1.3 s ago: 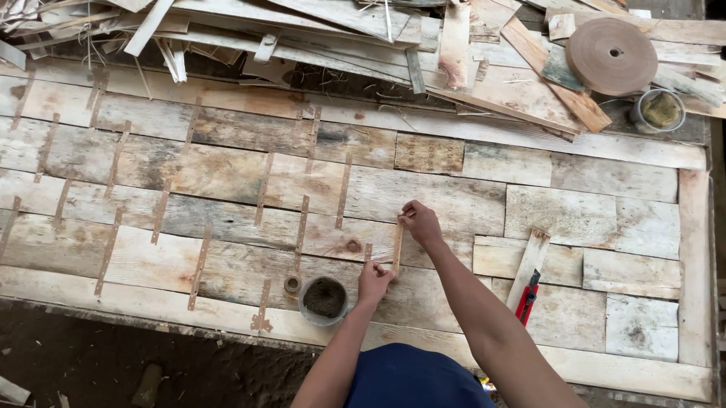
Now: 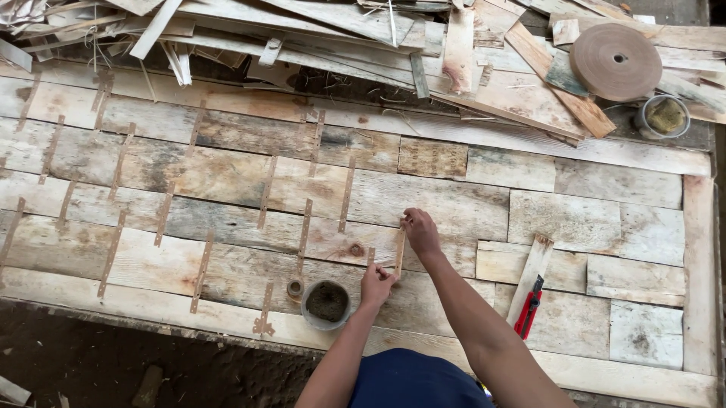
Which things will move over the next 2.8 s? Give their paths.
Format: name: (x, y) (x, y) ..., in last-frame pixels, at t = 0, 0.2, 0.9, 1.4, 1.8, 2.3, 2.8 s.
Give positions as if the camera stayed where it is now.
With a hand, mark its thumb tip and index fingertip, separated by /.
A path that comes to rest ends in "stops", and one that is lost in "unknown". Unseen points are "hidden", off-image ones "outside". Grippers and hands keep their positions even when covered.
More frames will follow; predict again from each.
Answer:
right hand: (401, 222)/(404, 214) (403, 221)/(408, 211) (402, 218)/(409, 219) (405, 220)/(413, 233) (400, 232)/(412, 244) (399, 233)/(412, 248) (400, 239)/(417, 251)

